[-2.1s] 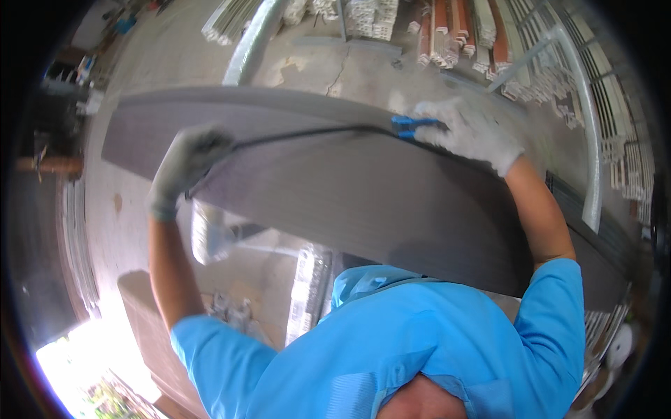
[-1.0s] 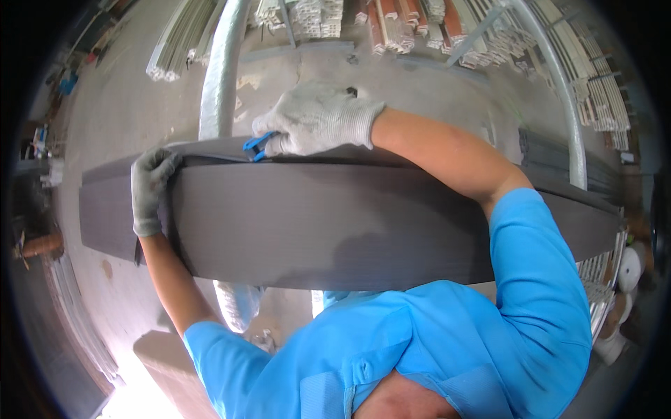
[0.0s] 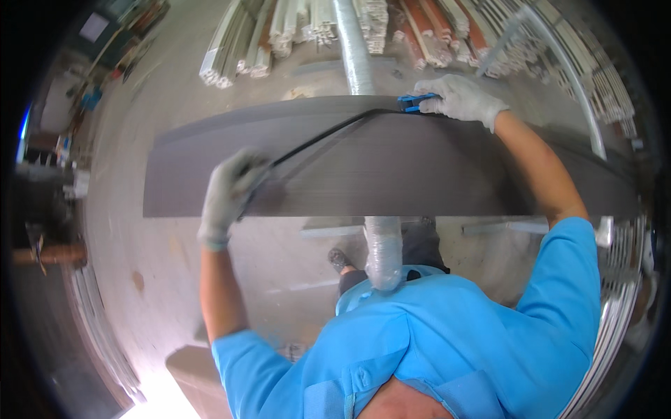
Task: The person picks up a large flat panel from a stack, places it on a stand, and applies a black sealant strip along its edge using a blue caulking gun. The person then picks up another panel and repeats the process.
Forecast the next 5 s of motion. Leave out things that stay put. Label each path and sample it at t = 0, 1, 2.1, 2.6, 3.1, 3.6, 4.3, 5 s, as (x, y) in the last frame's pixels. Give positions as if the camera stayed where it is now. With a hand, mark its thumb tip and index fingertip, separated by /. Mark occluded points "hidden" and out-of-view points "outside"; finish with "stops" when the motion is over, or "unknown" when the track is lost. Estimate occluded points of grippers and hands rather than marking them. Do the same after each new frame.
blue and black utility knife: (417, 103) (420, 109) (316, 104) (320, 105) (329, 108) (254, 116) (198, 124) (252, 115)
black rubber seal strip: (330, 131) (310, 129) (230, 125) (254, 149) (255, 157) (235, 153) (221, 146) (236, 154)
left hand: (269, 165)/(267, 164) (229, 125)/(227, 128) (134, 144)/(135, 140) (156, 146)/(162, 147) (154, 151)/(161, 160) (155, 148)/(166, 154) (161, 146)/(167, 147) (158, 148)/(164, 152)
right hand: (423, 107)/(420, 97) (426, 115)/(418, 101) (319, 110)/(319, 97) (319, 112)/(319, 98) (328, 115)/(328, 102) (255, 120)/(254, 109) (199, 125)/(200, 117) (252, 120)/(252, 107)

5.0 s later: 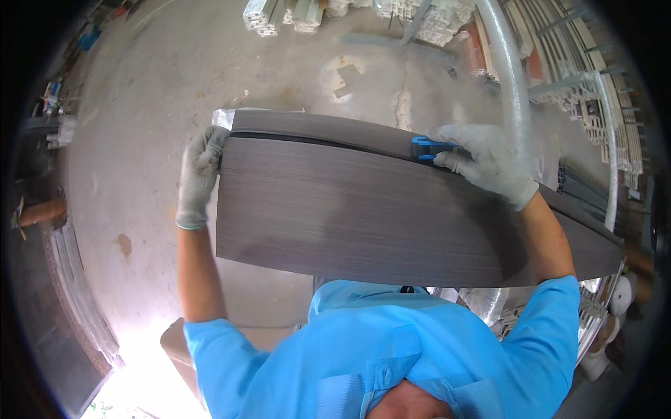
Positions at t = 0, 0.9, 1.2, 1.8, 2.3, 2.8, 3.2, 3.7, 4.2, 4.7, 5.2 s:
blue and black utility knife: (434, 149) (349, 111) (382, 129) (361, 130) (332, 126) (260, 116) (229, 112) (479, 247) (517, 348) (411, 372) (344, 324)
black rubber seal strip: (315, 141) (298, 126) (307, 108) (298, 130) (294, 125) (262, 124) (457, 142) (556, 272) stops
left hand: (225, 127)/(231, 133) (228, 129)/(236, 136) (220, 95)/(226, 92) (223, 130)/(232, 130) (234, 129)/(243, 131) (227, 133)/(239, 131) (207, 119)/(224, 109) outside outside outside (142, 415)/outside
right hand: (437, 159)/(433, 135) (348, 124)/(344, 101) (384, 143)/(378, 115) (362, 139)/(355, 114) (337, 135)/(330, 112) (260, 127)/(261, 114) (232, 120)/(235, 96) (461, 266)/(483, 237) (505, 350)/(528, 342) (416, 374)/(460, 363) (349, 355)/(367, 330)

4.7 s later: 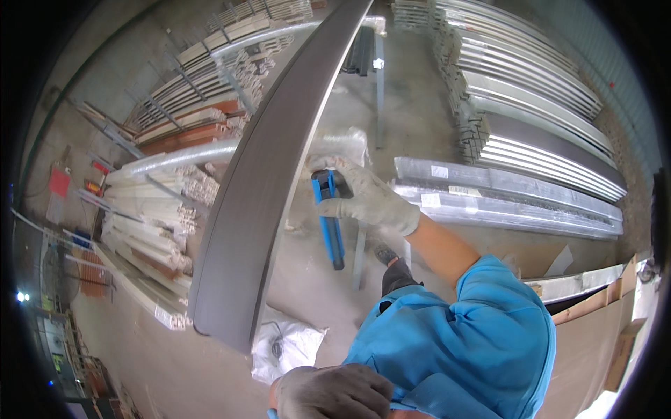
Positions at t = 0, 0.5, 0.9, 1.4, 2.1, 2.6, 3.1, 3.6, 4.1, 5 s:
blue and black utility knife: (329, 215) (260, 274) (284, 341) (273, 355) (262, 350) (261, 337) (263, 336) (336, 313) (296, 325) (278, 293)
black rubber seal strip: (218, 209) (218, 209) (218, 209) (218, 209) (234, 315) (238, 319) (237, 327) (275, 345) (270, 364) (369, 322)
left hand: outside outside (268, 348)/(257, 327) (207, 363)/(204, 353) (236, 347)/(246, 341) (230, 357)/(244, 357) (225, 362)/(241, 364) (222, 382)/(238, 379) (226, 376)/(237, 367) (281, 362)/(281, 360)
right hand: (320, 211)/(312, 172) (281, 273)/(277, 259) (310, 341)/(292, 336) (292, 356)/(287, 352) (269, 359)/(264, 346) (267, 346)/(264, 335) (266, 346)/(266, 335) (337, 318)/(342, 309) (313, 339)/(321, 329) unknown

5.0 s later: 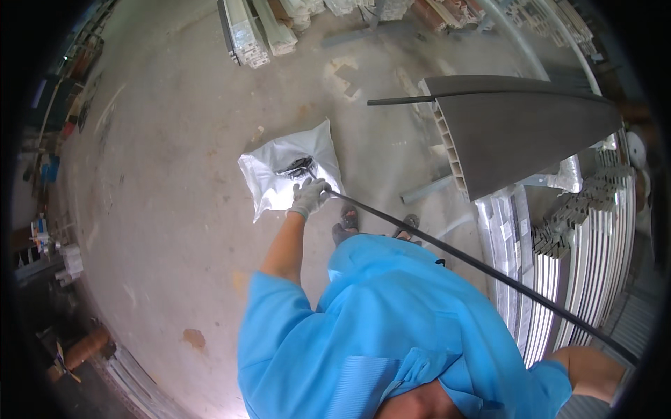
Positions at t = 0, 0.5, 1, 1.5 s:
blue and black utility knife: (556, 217) (646, 248) (551, 133) (627, 196)
black rubber seal strip: (461, 257) (375, 78) (364, 162) (229, 155)
left hand: (328, 189)/(326, 187) (163, 61)/(176, 90) (253, 135)/(255, 129) outside

